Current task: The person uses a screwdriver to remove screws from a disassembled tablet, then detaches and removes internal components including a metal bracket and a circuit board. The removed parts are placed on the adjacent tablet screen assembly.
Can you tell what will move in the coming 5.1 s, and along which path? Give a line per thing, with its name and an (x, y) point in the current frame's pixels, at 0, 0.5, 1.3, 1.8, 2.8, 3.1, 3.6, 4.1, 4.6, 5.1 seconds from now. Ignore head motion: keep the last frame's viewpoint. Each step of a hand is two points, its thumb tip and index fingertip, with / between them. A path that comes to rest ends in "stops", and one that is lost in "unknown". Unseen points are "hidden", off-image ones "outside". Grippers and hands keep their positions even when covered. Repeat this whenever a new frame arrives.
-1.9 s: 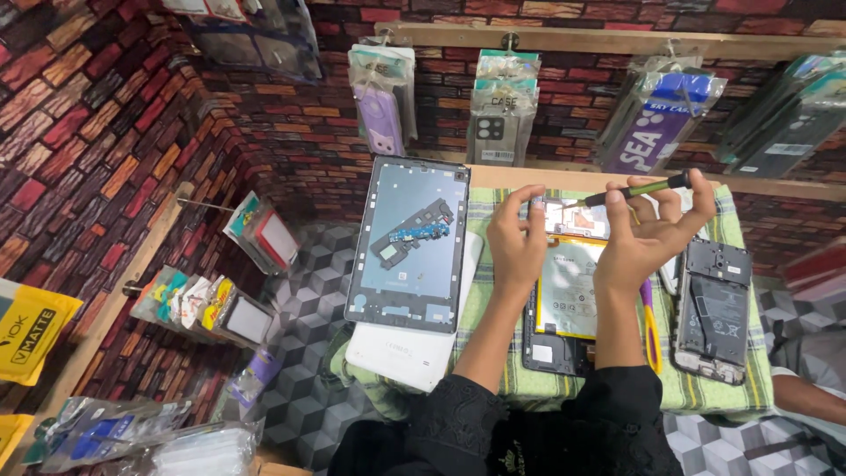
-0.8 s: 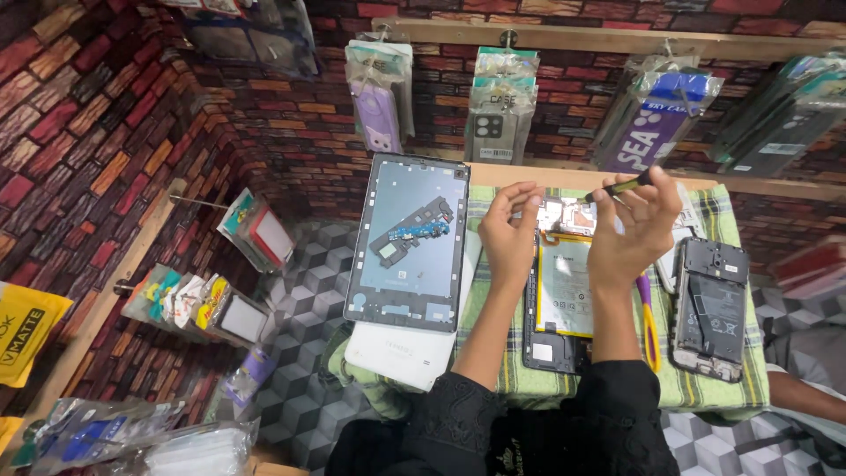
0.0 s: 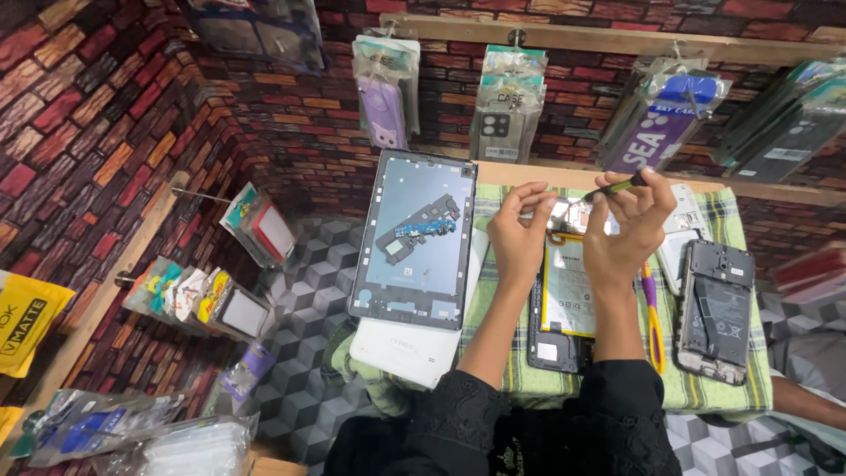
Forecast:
left hand: (552, 198)/(545, 186) (553, 201)/(549, 188) (554, 204)/(551, 191) (556, 206)/(552, 193) (556, 207)/(553, 193) (557, 206)/(554, 192) (564, 208)/(556, 194) stops
right hand: (599, 195)/(644, 170) (598, 180)/(636, 143) (613, 192)/(658, 165) (605, 190)/(657, 160) (606, 189)/(657, 158) (599, 185)/(651, 157) (598, 190)/(643, 158) (596, 192)/(639, 157) (610, 185)/(651, 164) (601, 185)/(647, 159)

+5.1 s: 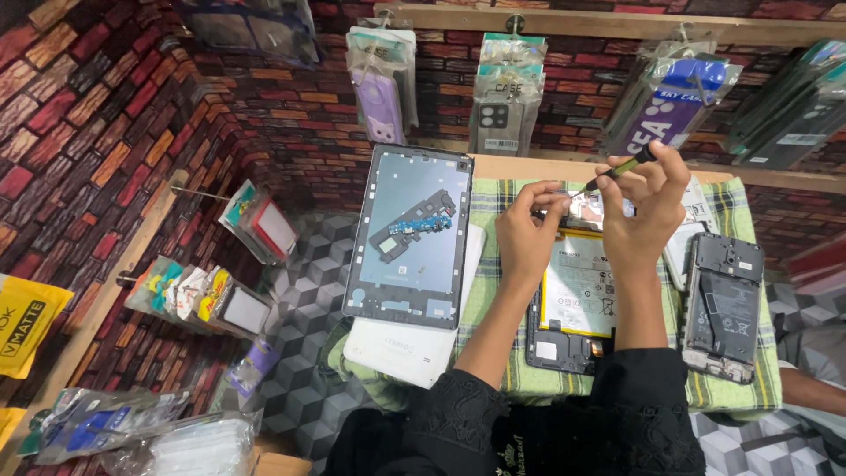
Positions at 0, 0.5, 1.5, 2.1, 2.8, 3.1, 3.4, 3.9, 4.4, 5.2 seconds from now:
black and green screwdriver: (615, 171) (617, 171) (621, 172) (615, 174) (615, 173) (615, 173) (615, 173) (595, 183) stops
left hand: (566, 201)/(559, 187) (568, 201)/(562, 188) (570, 200)/(564, 187) (569, 200)/(563, 189) (570, 199)/(564, 189) (568, 198)/(562, 188) (561, 195)/(557, 187) (532, 188)/(525, 175) (537, 191)/(529, 175) (539, 191)/(533, 178)
right hand: (604, 176)/(652, 149) (607, 176)/(656, 149) (624, 172)/(664, 154) (607, 177)/(653, 154) (607, 177)/(652, 153) (606, 177)/(652, 154) (606, 178)/(653, 155) (588, 189)/(635, 162) (586, 195)/(622, 165) (584, 190)/(629, 160)

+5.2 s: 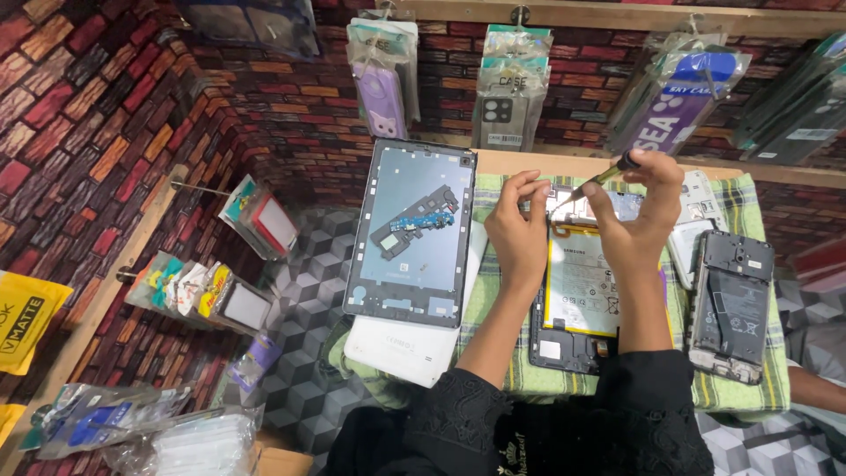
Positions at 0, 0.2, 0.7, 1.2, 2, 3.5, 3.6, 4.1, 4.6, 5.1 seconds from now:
black and green screwdriver: (595, 181) (598, 182) (597, 179) (598, 181) (624, 169) (630, 172) (633, 172) (658, 170) (634, 168) (628, 166)
left hand: (543, 187)/(537, 174) (543, 187)/(538, 175) (546, 189)/(540, 177) (548, 196)/(544, 185) (551, 195)/(546, 186) (559, 195)/(561, 179) (561, 196)/(562, 178) (565, 207)/(566, 189) (429, 268)/(430, 267) (570, 233)/(571, 217)
right hand: (589, 186)/(635, 156) (607, 194)/(642, 164) (594, 183)/(639, 152) (595, 188)/(634, 158) (617, 177)/(659, 152) (618, 177)/(687, 156) (619, 176)/(689, 157) (646, 172)/(721, 161) (625, 170)/(682, 149) (621, 169)/(676, 145)

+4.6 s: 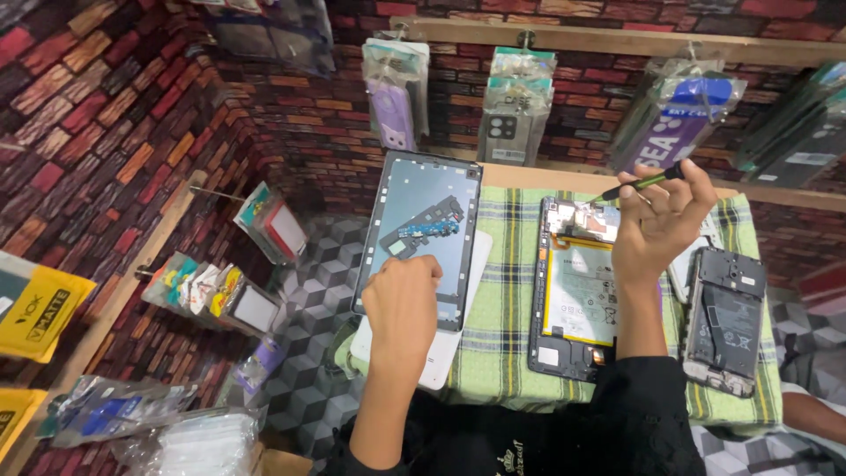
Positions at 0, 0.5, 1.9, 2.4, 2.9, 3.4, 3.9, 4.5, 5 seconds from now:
black and green screwdriver: (634, 185) (629, 183) (611, 186) (614, 187) (628, 188) (648, 190) (632, 187) (631, 186) (624, 188)
left hand: (433, 276)/(435, 275) (571, 247)/(573, 231) (560, 219)/(556, 200) (563, 217)/(557, 199) (562, 225)/(566, 209) (573, 241)/(572, 232) (430, 271)/(428, 264) (541, 248)/(547, 203) (539, 232)/(558, 184)
right hand: (627, 187)/(682, 168) (622, 186)/(676, 165) (604, 196)/(644, 172) (606, 189)/(650, 166) (619, 189)/(676, 171) (640, 187)/(707, 176) (620, 188)/(677, 168) (621, 188)/(679, 168) (613, 188)/(669, 165)

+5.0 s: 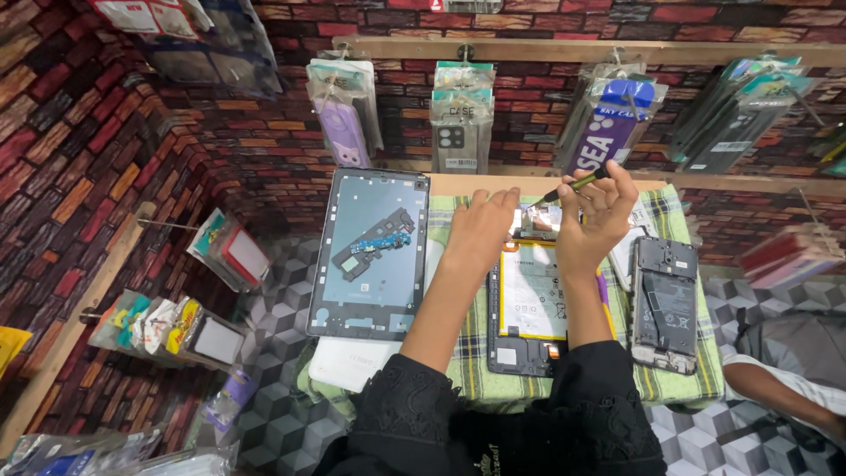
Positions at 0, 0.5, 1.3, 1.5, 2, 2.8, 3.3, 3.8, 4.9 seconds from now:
black and green screwdriver: (571, 186) (584, 185) (583, 184) (584, 184) (598, 184) (594, 184) (584, 211) (579, 180) (539, 229)
small metal bracket: (517, 217) (517, 217) (519, 217) (519, 216) (518, 216) (380, 196) stops
circuit board with silver shields: (539, 218) (539, 218) (539, 218) (539, 218) (539, 218) (539, 218) (539, 218) (539, 218) (520, 218)
left hand: (499, 235)/(513, 187) (505, 227)/(513, 205) (492, 227)/(511, 198) (494, 225)/(507, 205) (500, 217)/(505, 203) (366, 218)/(380, 193) (526, 251)/(537, 231) (519, 238)/(514, 221) (502, 234)/(507, 218)
right hand: (562, 188)/(608, 162) (576, 184)/(626, 165) (574, 183)/(625, 163) (578, 182)/(629, 164) (590, 183)/(642, 172) (580, 181)/(636, 163) (580, 181)/(596, 200) (595, 190)/(579, 167) (554, 267)/(534, 221)

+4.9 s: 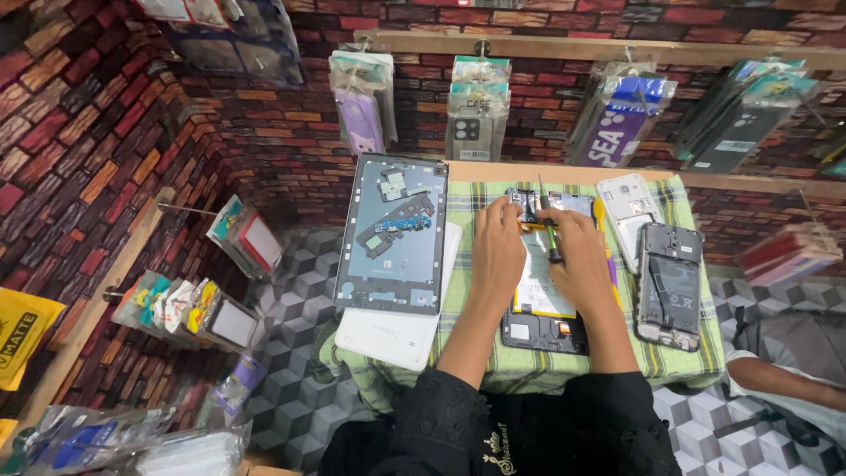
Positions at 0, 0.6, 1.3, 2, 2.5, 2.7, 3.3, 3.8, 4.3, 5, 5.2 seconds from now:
black and green screwdriver: (547, 222) (541, 213) (534, 213) (562, 214) (547, 219) (544, 218) (568, 217) (597, 215) (579, 219) (575, 216) (551, 214)
right hand: (561, 259)/(543, 214) (552, 243)/(534, 203) (534, 234)/(528, 207) (568, 229)/(558, 204) (557, 233)/(541, 210) (554, 230)/(538, 207) (569, 228)/(566, 204) (602, 201)/(593, 206) (571, 199)/(575, 203) (560, 204)/(568, 203) (539, 222)/(542, 204)

